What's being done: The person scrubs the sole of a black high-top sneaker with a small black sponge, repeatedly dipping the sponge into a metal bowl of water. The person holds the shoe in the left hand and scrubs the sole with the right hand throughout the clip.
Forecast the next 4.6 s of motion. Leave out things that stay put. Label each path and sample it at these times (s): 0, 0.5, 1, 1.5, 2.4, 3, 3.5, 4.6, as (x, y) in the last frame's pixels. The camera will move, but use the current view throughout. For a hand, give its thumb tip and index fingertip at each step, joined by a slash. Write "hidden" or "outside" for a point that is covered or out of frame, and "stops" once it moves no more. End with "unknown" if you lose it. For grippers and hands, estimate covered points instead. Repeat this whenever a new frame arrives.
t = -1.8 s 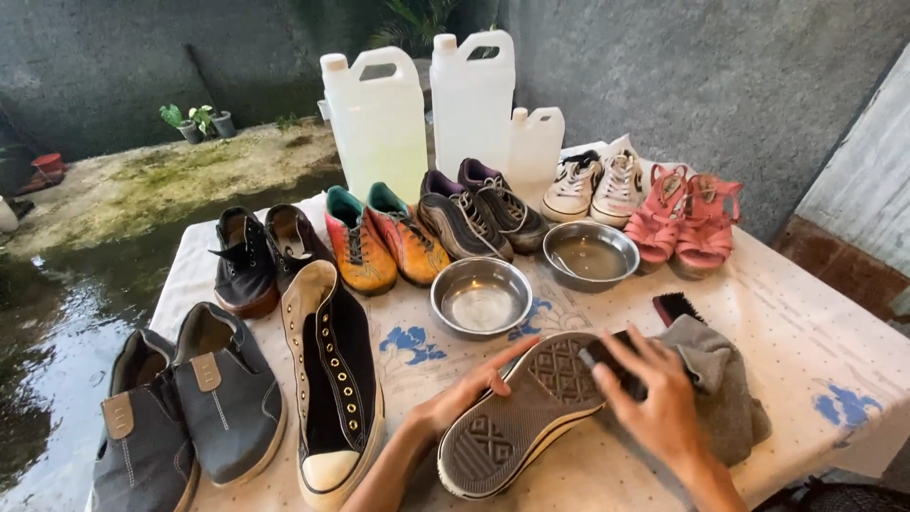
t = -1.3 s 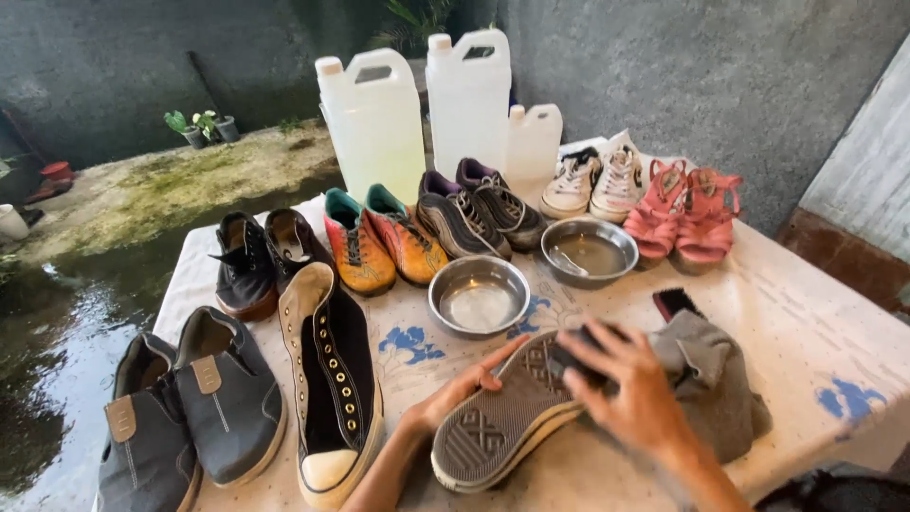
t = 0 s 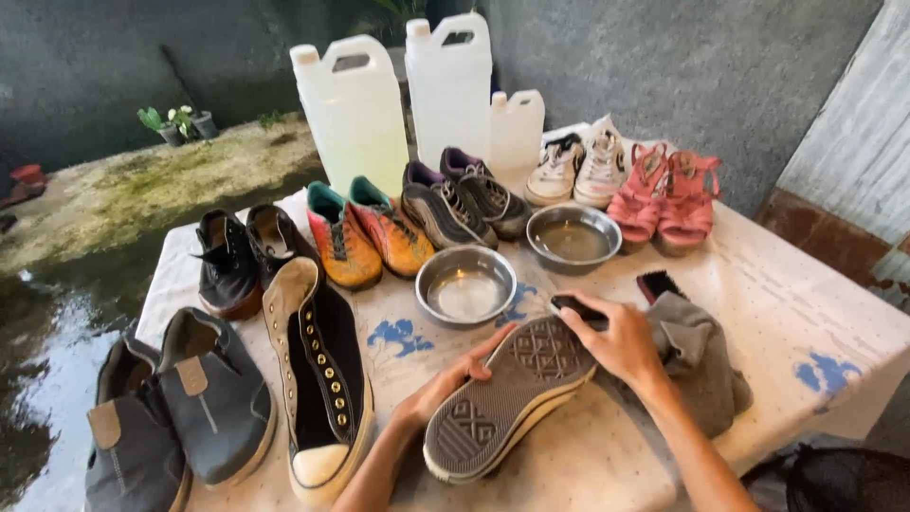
small black scrubbing sponge: (579, 311) (571, 330) (559, 358) (601, 347) (617, 355) (583, 322) (593, 323) (603, 332)
right hand: (563, 312)/(570, 294) (551, 337)/(551, 304) (550, 383)/(541, 335) (581, 353)/(585, 319) (589, 363)/(595, 323) (570, 329)/(566, 302) (581, 331)/(575, 299) (603, 354)/(583, 320)

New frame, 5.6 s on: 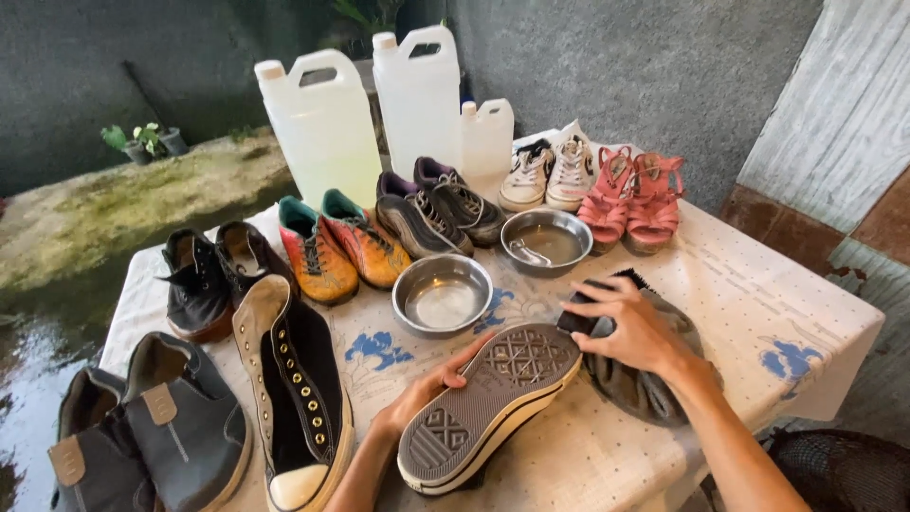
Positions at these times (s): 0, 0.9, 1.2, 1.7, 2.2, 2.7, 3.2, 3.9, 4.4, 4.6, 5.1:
small black scrubbing sponge: (586, 313) (598, 327) (597, 345) (533, 390) (522, 391) (497, 414) (513, 397) (549, 229) (544, 237) (554, 221) (548, 208)
left hand: (463, 382)/(497, 333) (458, 380)/(495, 334) (458, 378)/(493, 332) (464, 382)/(497, 339) (467, 383)/(494, 335) (469, 370)/(499, 336) (471, 369)/(492, 337) (461, 364)/(496, 330) (467, 362)/(497, 332) stops
right hand: (576, 339)/(562, 306) (591, 354)/(572, 314) (586, 373)/(566, 332) (504, 415)/(504, 363) (492, 420)/(495, 364) (475, 441)/(471, 381) (489, 427)/(479, 373) (531, 241)/(535, 220) (520, 240)/(528, 234) (533, 236)/(541, 214) (527, 220)/(536, 202)

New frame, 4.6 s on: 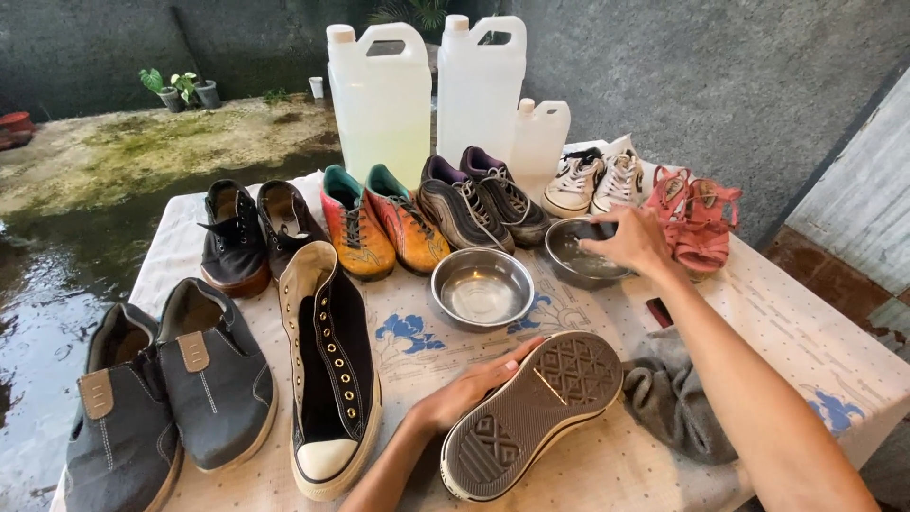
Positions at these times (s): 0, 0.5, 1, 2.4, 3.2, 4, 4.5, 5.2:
black high-top sneaker with brown tread sole: (530, 414) (530, 412) (530, 412) (531, 411) (530, 412) (520, 394) stops
small black scrubbing sponge: (600, 232) (598, 218) (606, 226) (614, 212) (613, 222) (621, 216) (571, 256) (559, 382)
left hand: (516, 360)/(541, 335) (517, 359)/(541, 335) (513, 356)/(544, 337) (523, 376)/(552, 341) (522, 381)/(545, 339) unknown
right hand: (576, 244)/(587, 223) (575, 226)/(586, 210) (584, 231)/(596, 215) (600, 212)/(606, 196) (591, 228)/(598, 209) (599, 228)/(609, 204) (551, 277)/(558, 237) (549, 414)/(542, 357)

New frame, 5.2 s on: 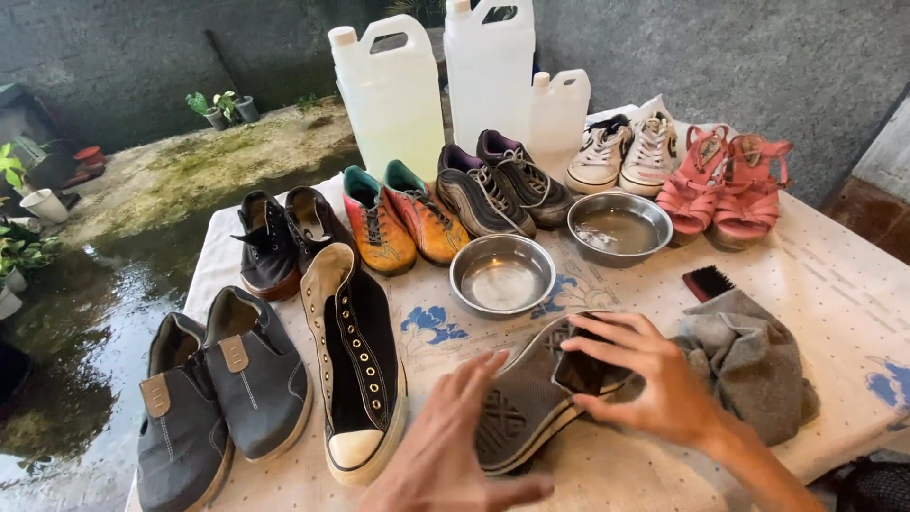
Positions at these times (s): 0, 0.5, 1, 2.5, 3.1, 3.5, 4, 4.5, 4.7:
small black scrubbing sponge: (583, 366) (614, 343) (590, 363) (596, 351) (589, 365) (602, 360) (637, 334) (602, 349) (603, 321)
left hand: (537, 469)/(504, 351) (523, 413)/(530, 351) (529, 413)/(539, 364) (527, 419)/(537, 364) (518, 407)/(536, 362) (514, 404)/(533, 361) (509, 398)/(528, 353) (514, 418)/(531, 357) (515, 419)/(534, 358)
right hand: (574, 398)/(564, 341) (584, 356)/(596, 312) (571, 365)/(574, 320) (575, 353)/(581, 310) (574, 370)/(575, 323) (587, 369)/(593, 325) (610, 345)/(614, 309) (585, 345)/(588, 307) (577, 327)/(584, 296)

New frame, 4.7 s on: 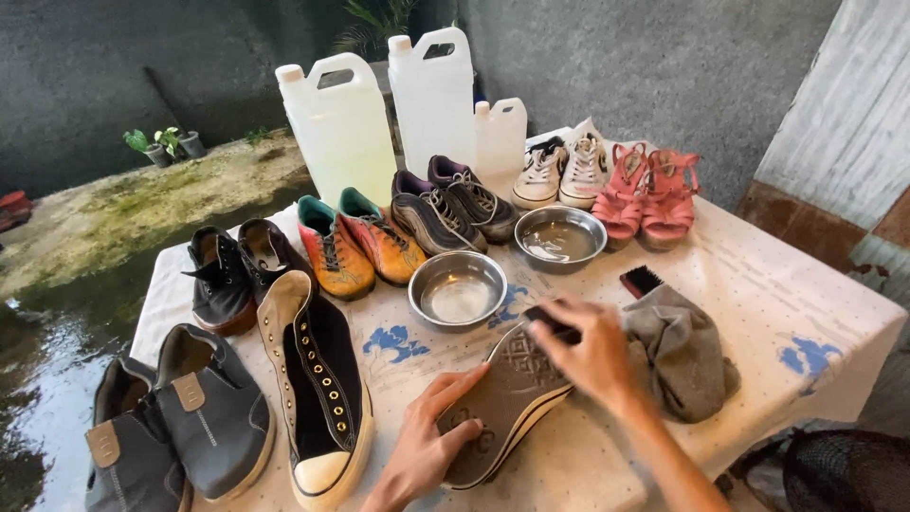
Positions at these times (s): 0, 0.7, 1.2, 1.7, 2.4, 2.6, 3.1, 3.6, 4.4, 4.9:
small black scrubbing sponge: (552, 324) (564, 342) (597, 338) (563, 370) (593, 353) (569, 369) (594, 333) (560, 335) (568, 356) (552, 350)
right hand: (528, 331)/(534, 303) (548, 347)/(545, 312) (573, 359)/(571, 321) (541, 397)/(540, 348) (565, 378)/(573, 334) (553, 393)/(556, 342) (573, 350)/(569, 316) (541, 331)/(541, 306) (550, 378)/(547, 334) (527, 371)/(530, 326)

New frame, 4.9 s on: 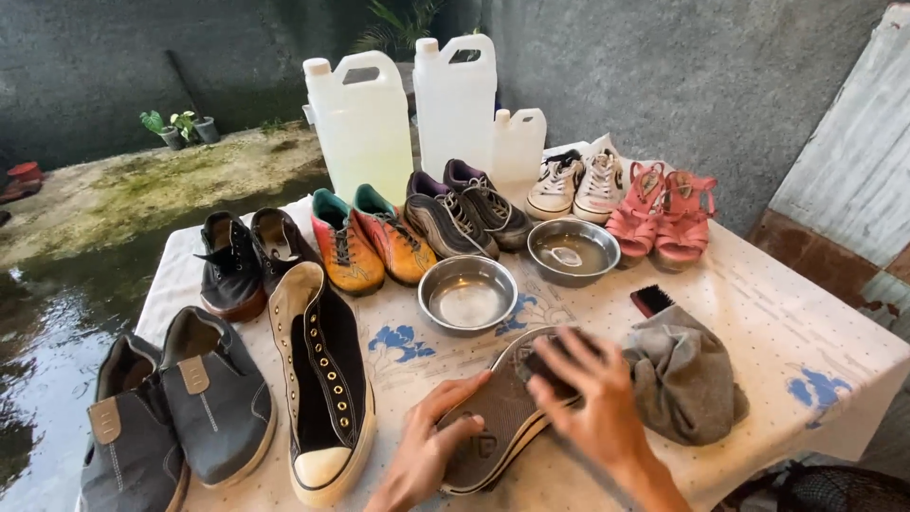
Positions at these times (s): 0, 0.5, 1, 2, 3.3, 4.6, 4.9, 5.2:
small black scrubbing sponge: (560, 366) (528, 392) (539, 360) (525, 337) (533, 346) (535, 370) (534, 387) (548, 367)
left hand: (476, 418)/(495, 372) (445, 390)/(461, 347) (487, 452)/(464, 381) (503, 482)/(477, 396) (502, 480)/(481, 397) (503, 478)/(480, 397) (500, 478)/(478, 398) (504, 486)/(477, 403)
right hand: (534, 385)/(539, 339) (507, 402)/(505, 356) (512, 382)/(513, 336) (525, 373)/(502, 326) (516, 384)/(497, 342) (516, 398)/(500, 353) (517, 409)/(501, 364) (525, 390)/(519, 347)

